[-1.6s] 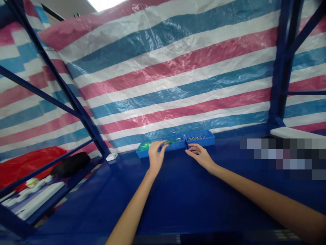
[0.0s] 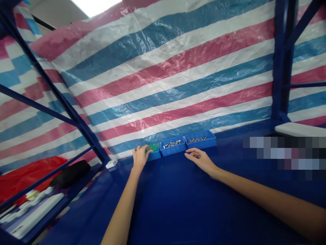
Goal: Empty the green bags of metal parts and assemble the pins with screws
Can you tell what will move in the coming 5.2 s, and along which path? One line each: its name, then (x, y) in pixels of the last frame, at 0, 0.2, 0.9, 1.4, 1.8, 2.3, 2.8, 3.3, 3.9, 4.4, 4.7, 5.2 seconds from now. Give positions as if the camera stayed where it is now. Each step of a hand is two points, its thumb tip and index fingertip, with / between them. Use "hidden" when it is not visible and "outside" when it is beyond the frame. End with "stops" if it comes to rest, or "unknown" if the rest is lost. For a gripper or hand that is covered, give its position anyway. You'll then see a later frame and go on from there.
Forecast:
small green plastic bag: (150, 148) (151, 148) (144, 136) (152, 147) (153, 148) hidden hidden hidden hidden hidden hidden hidden
left hand: (152, 150)/(150, 148) (152, 150)/(150, 148) (149, 139)/(146, 138) (151, 149)/(152, 149) (154, 147)/(152, 151) (149, 143)/(148, 146) (143, 151)/(142, 154) (143, 153)/(141, 152) (144, 154)/(144, 154) (140, 155)/(144, 152) (139, 156)/(143, 155) (144, 155)/(143, 157)

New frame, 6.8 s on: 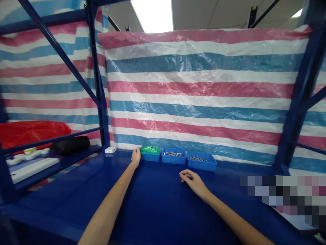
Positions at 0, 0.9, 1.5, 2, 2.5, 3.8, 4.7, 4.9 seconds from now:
left hand: (138, 148)/(140, 149) (141, 146)/(137, 147) (170, 172)/(171, 174) (174, 169)/(177, 158) (177, 168)/(177, 155) (178, 175)/(176, 176) stops
right hand: (181, 175)/(179, 176) (181, 178)/(179, 177) (189, 179)/(188, 178) (191, 175)/(196, 160) (189, 176)/(195, 160) (189, 180)/(189, 180) stops

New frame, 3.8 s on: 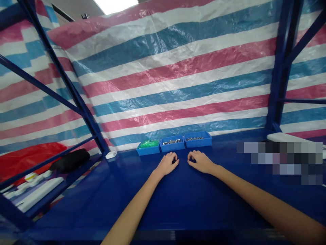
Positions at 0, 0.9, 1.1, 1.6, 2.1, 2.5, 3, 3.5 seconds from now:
blue plastic screw bin: (198, 140) (198, 140) (198, 140) (198, 140) (198, 140) (198, 140) (198, 139) (206, 146)
bunch of silver screws: (195, 139) (195, 139) (195, 139) (195, 139) (195, 139) (195, 139) (193, 139) (205, 144)
left hand: (179, 160)/(177, 161) (179, 161)/(176, 162) (178, 160)/(176, 162) (178, 161)/(176, 162) (179, 160)/(177, 161) (180, 159)/(178, 161) (179, 159)/(177, 161) (190, 161)/(192, 156)
right hand: (189, 161)/(190, 161) (190, 162)/(189, 162) (189, 162)/(189, 161) (188, 161)/(189, 161) (189, 162)/(190, 160) (191, 156)/(189, 146) (199, 148)/(199, 138) (206, 138)/(207, 141)

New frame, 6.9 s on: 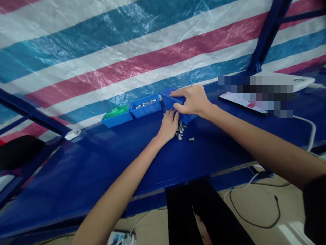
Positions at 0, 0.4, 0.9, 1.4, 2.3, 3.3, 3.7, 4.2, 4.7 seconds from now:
blue plastic screw bin: hidden (182, 98) (187, 92) (185, 94) (181, 95) (178, 96) stops
blue plastic pin bin: (146, 107) (146, 107) (146, 107) (146, 107) (144, 107) (144, 111) (144, 113) (144, 116) (143, 117)
bunch of silver screws: hidden (180, 128) (169, 118) (173, 124) stops
bunch of metal pins: (146, 104) (146, 104) (146, 104) (146, 104) (147, 105) (147, 110) (146, 112) (146, 114) (146, 115)
left hand: (178, 112)/(180, 110) (179, 113)/(177, 104) (205, 146)/(203, 120) (174, 112)/(173, 108) (153, 112)/(147, 104) (153, 113)/(145, 113) (150, 121)/(144, 115) (149, 125)/(144, 122) (149, 124)/(144, 122)

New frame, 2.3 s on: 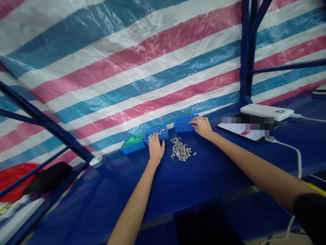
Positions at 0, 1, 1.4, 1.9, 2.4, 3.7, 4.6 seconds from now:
blue plastic pin bin: (156, 135) (156, 139) (155, 141) (155, 143) (154, 144) (153, 144) (151, 146)
bunch of metal pins: (158, 133) (158, 138) (157, 139) (156, 142) (155, 143) (153, 143) (151, 145)
left hand: (163, 140)/(159, 134) (163, 141)/(158, 141) (161, 148)/(156, 142) (161, 151)/(156, 149) (161, 151)/(156, 149) (161, 148)/(161, 153) (164, 148)/(169, 147)
right hand: (193, 125)/(188, 125) (196, 129)/(187, 124) (194, 130)/(187, 121) (175, 136)/(172, 128) (181, 161)/(182, 156) (191, 141)/(184, 141) (187, 136)/(182, 137)

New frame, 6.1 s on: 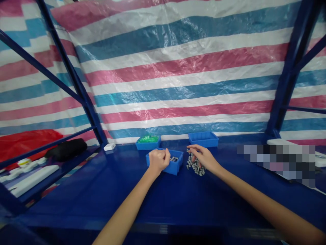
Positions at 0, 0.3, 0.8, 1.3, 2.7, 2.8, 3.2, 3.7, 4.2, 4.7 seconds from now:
blue plastic pin bin: (166, 161) (166, 159) (174, 161) (183, 154) (180, 153) (178, 153) (177, 153) (176, 152) (179, 150) (178, 147)
bunch of metal pins: (173, 159) (173, 158) (178, 157) (185, 151) (175, 156) (174, 157) (175, 163) (177, 174) (177, 172) (176, 168)
left hand: (167, 149)/(166, 161) (165, 149)/(164, 161) (171, 154)/(168, 166) (178, 152)/(178, 146) (183, 158)/(178, 148) (183, 158)/(178, 148) (182, 158)/(179, 150) (182, 159)/(179, 149) (176, 152)/(175, 149) (172, 153)/(172, 152)
right hand: (191, 149)/(187, 148) (186, 151)/(184, 154) (184, 154)/(182, 157) (188, 152)/(189, 145) (181, 169)/(184, 146) (181, 169)/(184, 146) (180, 169)/(182, 147) (181, 168)/(176, 151) (183, 165)/(181, 151) (182, 163)/(181, 149)

